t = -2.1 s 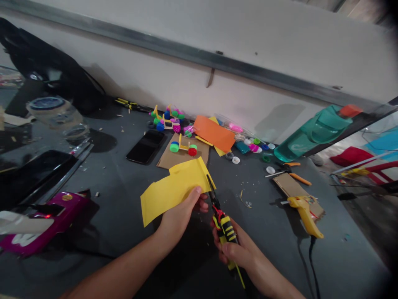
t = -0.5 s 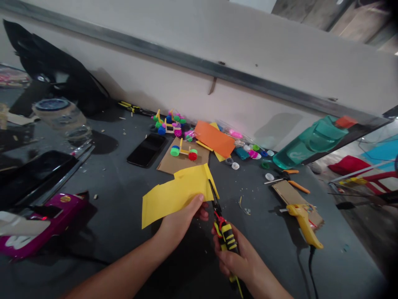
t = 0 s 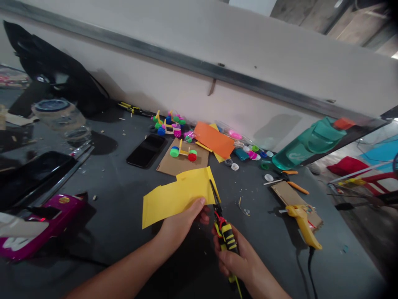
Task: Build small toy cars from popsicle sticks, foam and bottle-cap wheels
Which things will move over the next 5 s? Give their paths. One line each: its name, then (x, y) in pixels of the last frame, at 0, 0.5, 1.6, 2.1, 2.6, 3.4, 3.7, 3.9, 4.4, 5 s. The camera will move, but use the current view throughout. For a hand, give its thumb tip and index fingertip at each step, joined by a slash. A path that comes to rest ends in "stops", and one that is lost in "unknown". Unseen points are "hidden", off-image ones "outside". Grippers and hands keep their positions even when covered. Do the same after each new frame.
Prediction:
yellow foam sheet: (177, 195) (180, 196) (186, 200) (186, 201) (190, 200) (186, 197) (168, 192) (179, 196) (225, 173) (257, 157)
yellow and black snips: (223, 225) (224, 224) (227, 221) (229, 222) (233, 223) (233, 219) (241, 200) (245, 198) (253, 224) (253, 224)
left hand: (204, 197)/(208, 212) (207, 200)/(211, 214) (214, 205)/(215, 220) (215, 205)/(217, 221) (217, 210)/(215, 223) (207, 204)/(209, 221) (192, 193)/(192, 206) (202, 206)/(196, 227) (218, 221)/(215, 228) (208, 218)/(212, 224)
right hand: (217, 250)/(216, 235) (217, 246)/(216, 234) (218, 241)/(216, 229) (221, 242)/(218, 228) (227, 243)/(220, 225) (226, 235)/(224, 226) (236, 215)/(241, 204) (243, 207)/(252, 194) unknown

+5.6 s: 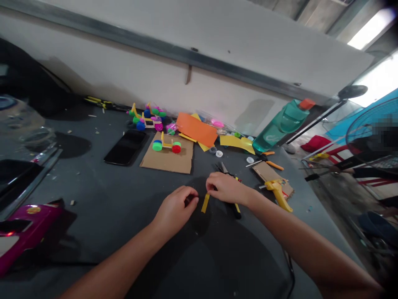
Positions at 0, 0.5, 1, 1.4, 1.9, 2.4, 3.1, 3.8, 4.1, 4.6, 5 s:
yellow and black snips: (234, 199) (234, 199) (234, 199) (234, 199) (226, 188) (208, 210) (210, 208) (213, 206) stops
narrow yellow foam strip: (206, 202) (193, 194) (192, 185) (177, 174) (171, 172) (173, 174) (176, 176) (179, 179) stops
left hand: (197, 198)/(199, 196) (195, 194)/(192, 200) (189, 181)/(188, 189) (186, 182)/(185, 189) (179, 179)/(180, 185) (183, 183)/(182, 190) (184, 185)/(185, 190) (188, 188)/(188, 193) (188, 188)/(188, 193) (188, 188)/(187, 194) (186, 184)/(187, 186)
right hand: (211, 191)/(210, 192) (203, 194)/(202, 195) (202, 190)/(202, 193) (215, 182)/(219, 176) (231, 202)/(230, 184) (215, 228)/(206, 203) (219, 229)/(209, 201) (223, 224)/(215, 197) stops

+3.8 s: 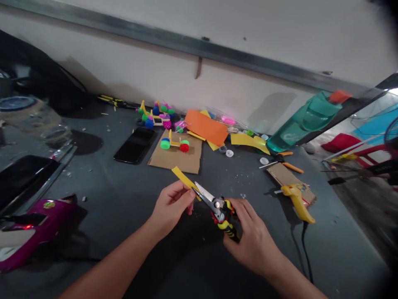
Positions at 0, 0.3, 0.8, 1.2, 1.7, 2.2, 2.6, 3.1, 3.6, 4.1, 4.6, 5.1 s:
narrow yellow foam strip: (186, 181) (187, 181) (188, 181) (188, 182) (189, 183) (189, 184) (190, 184) (192, 186) (193, 188) (194, 188) (196, 190) (198, 191)
left hand: (195, 191)/(195, 197) (196, 191)/(195, 197) (196, 191)/(194, 198) (193, 187)/(194, 189) (193, 186)/(192, 192) (194, 188)/(193, 191) (195, 189)/(194, 194) (197, 190)/(196, 195) (191, 183)/(188, 189) (193, 184)/(190, 190) (195, 184)/(191, 190) (196, 186)/(192, 191)

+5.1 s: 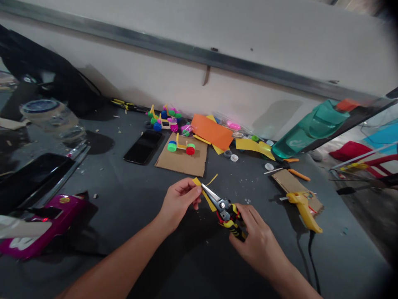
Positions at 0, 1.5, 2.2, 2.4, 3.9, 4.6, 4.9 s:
yellow and black snips: (228, 213) (227, 213) (228, 213) (228, 213) (239, 202) (242, 198) (245, 200)
narrow yellow foam strip: (204, 194) (207, 196) (208, 198) (209, 199) (209, 199) (200, 206) (204, 190)
left hand: (203, 188)/(198, 193) (204, 189)/(202, 195) (206, 191)/(203, 197) (208, 192)/(205, 198) (208, 192)/(203, 199) (210, 196)/(205, 197) (207, 190)/(207, 197)
right hand: (237, 229)/(232, 206) (238, 229)/(232, 206) (238, 229)/(232, 207) (239, 229)/(233, 206) (243, 216)/(244, 196) (240, 207)/(247, 187) (246, 210)/(253, 194)

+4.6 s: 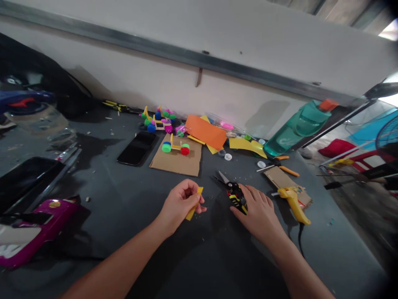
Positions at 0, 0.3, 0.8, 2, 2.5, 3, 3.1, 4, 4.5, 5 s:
yellow and black snips: (236, 195) (238, 197) (228, 214) (223, 218) (241, 195) (241, 194) (241, 194) (241, 194) (241, 194) (237, 194)
narrow yellow foam strip: (195, 203) (199, 188) (200, 190) (200, 193) (192, 197) (205, 212) (210, 214) (213, 205) (207, 194) (204, 193)
left hand: (204, 194)/(199, 195) (201, 188)/(201, 195) (200, 191)/(200, 198) (204, 195)/(202, 204) (200, 188)/(201, 187) (210, 199)/(204, 199) (215, 205)/(210, 205) (214, 208)/(213, 202) (207, 194)/(206, 195) (204, 191)/(203, 195)
right hand: (234, 204)/(240, 185) (240, 206)/(246, 190) (232, 233)/(225, 207) (229, 233)/(220, 211) (240, 206)/(244, 189) (220, 220)/(218, 205) (214, 222)/(212, 216) (227, 205)/(225, 209) (235, 207)/(245, 188) (239, 203)/(242, 187)

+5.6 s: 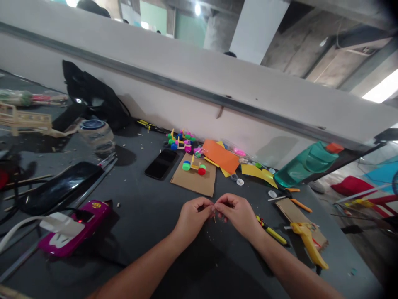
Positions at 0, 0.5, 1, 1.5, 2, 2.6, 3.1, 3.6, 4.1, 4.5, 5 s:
narrow yellow foam strip: (214, 208) (205, 188) (206, 191) (204, 193) (203, 190) (205, 197) (190, 185) (193, 185) (195, 185) (195, 185) (187, 179)
toy car with pink and blue wheels: (181, 145) (181, 145) (181, 145) (181, 145) (181, 145) (181, 145) (181, 145) (181, 146) (179, 146) (182, 141) (201, 141)
left hand: (215, 206)/(215, 211) (201, 189)/(199, 195) (197, 186)/(197, 195) (200, 188)/(198, 197) (206, 193)/(204, 196) (207, 196)/(206, 204) (192, 186)/(194, 193) (193, 185)/(196, 191) (194, 186)/(197, 192) (194, 186)/(197, 191) (187, 179)/(189, 184)
right hand: (216, 203)/(216, 207) (211, 181)/(214, 186) (214, 187)/(215, 191) (211, 194)/(210, 194) (216, 197)/(218, 194) (251, 227)/(256, 212) (203, 152)/(203, 150) (187, 150)/(190, 146) (186, 150)/(187, 146) (187, 146)/(189, 142) (205, 151)/(209, 150)

